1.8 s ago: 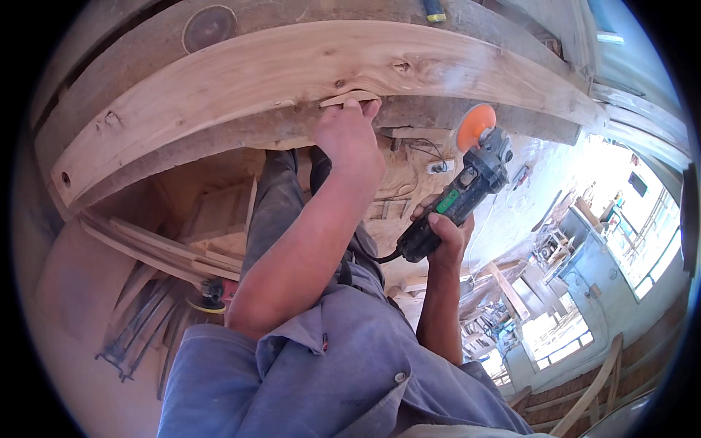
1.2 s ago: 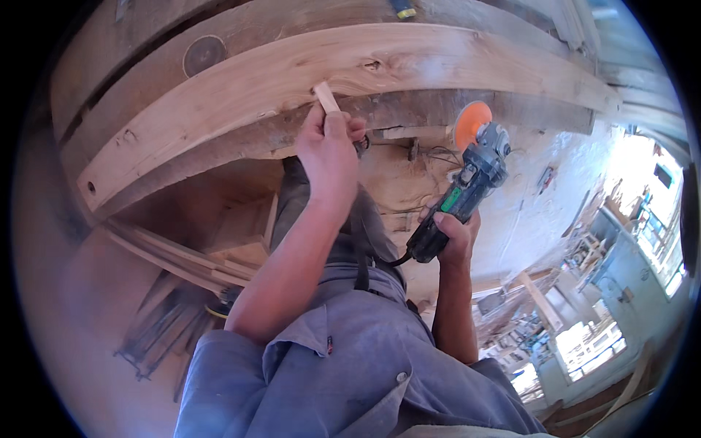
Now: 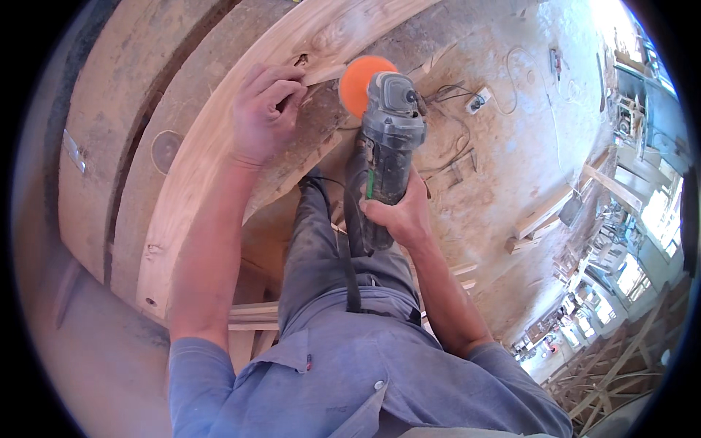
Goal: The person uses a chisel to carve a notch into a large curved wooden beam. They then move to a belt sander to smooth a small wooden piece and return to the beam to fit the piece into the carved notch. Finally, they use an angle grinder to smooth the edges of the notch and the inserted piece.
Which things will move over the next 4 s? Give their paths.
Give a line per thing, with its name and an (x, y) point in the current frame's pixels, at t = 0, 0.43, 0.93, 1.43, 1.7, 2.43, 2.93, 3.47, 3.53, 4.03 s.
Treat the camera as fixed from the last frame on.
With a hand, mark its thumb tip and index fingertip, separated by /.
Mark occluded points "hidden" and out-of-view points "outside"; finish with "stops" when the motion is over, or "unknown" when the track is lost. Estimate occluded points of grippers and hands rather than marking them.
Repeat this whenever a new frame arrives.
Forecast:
angle grinder with orange disc: (388, 148) (376, 136) (368, 137) (369, 139) (373, 140) (379, 140) (416, 150) (454, 158) (457, 155) (477, 140)
small wooden insert piece: (321, 74) (313, 78) (307, 78) (311, 77) (312, 76) (318, 74) (326, 73) (279, 148) (281, 144) (287, 122)
left hand: (301, 89)/(299, 85) (300, 91)/(296, 91) (300, 91)/(296, 91) (300, 89)/(297, 89) (299, 88)/(296, 88) (298, 87)/(294, 90) (304, 95)/(312, 90) (299, 155)/(283, 153) (303, 143)/(290, 144) (291, 108)/(299, 109)
right hand: (365, 205)/(375, 165) (358, 195)/(367, 153) (350, 193)/(360, 151) (349, 193)/(361, 157) (351, 192)/(364, 155) (353, 192)/(368, 157) (388, 195)/(399, 169) (437, 199)/(442, 173) (445, 194)/(449, 170) (470, 179)/(469, 156)

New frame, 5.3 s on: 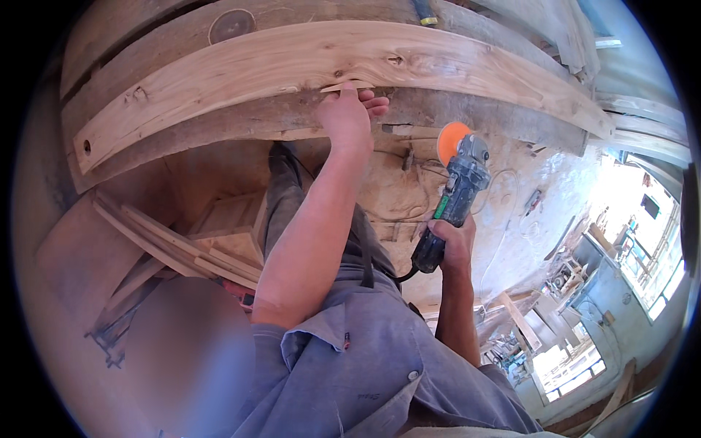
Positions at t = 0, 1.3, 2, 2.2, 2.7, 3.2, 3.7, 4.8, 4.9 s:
angle grinder with orange disc: (456, 199) (459, 192) (450, 170) (451, 165) (455, 162) (454, 153) (453, 161) (409, 192) (404, 186)
small wooden insert piece: (346, 85) (351, 89) (356, 95) (355, 95) (353, 98) (352, 101) (350, 99) (380, 63) (383, 76)
left hand: (347, 82)/(359, 90) (351, 87)/(362, 93) (355, 91)/(369, 101) (354, 91)/(369, 101) (354, 94)/(366, 100) (352, 95)/(364, 103) (351, 91)/(364, 99) (355, 66)/(359, 60) (359, 71)/(363, 67)
right hand: (434, 222)/(441, 205) (435, 218)/(442, 196) (424, 198)/(435, 174) (424, 193)/(435, 169) (429, 190)/(437, 169) (428, 181)/(435, 164) (428, 188)/(434, 170) (371, 216)/(387, 199) (367, 212)/(385, 196)

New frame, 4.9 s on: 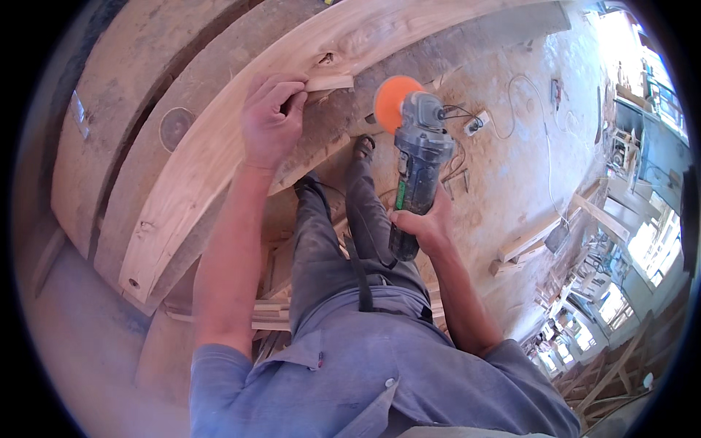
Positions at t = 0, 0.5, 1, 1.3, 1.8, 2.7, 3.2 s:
angle grinder with orange disc: (417, 168) (382, 152) (379, 151) (373, 147) (368, 149) (404, 159) (399, 173)
small wooden insert piece: (326, 82) (319, 84) (318, 86) (315, 86) (313, 85) (323, 81) (323, 81)
left hand: (302, 92)/(302, 87) (303, 92)/(297, 96) (303, 93)/(300, 96) (303, 94)/(300, 96) (303, 92)/(297, 98) (323, 122)/(319, 119) (377, 170)/(403, 175)
right hand: (394, 213)/(405, 185) (365, 205)/(377, 166) (358, 201)/(371, 165) (354, 201)/(367, 163) (350, 202)/(365, 167) (380, 211)/(385, 179) (381, 234)/(378, 194)

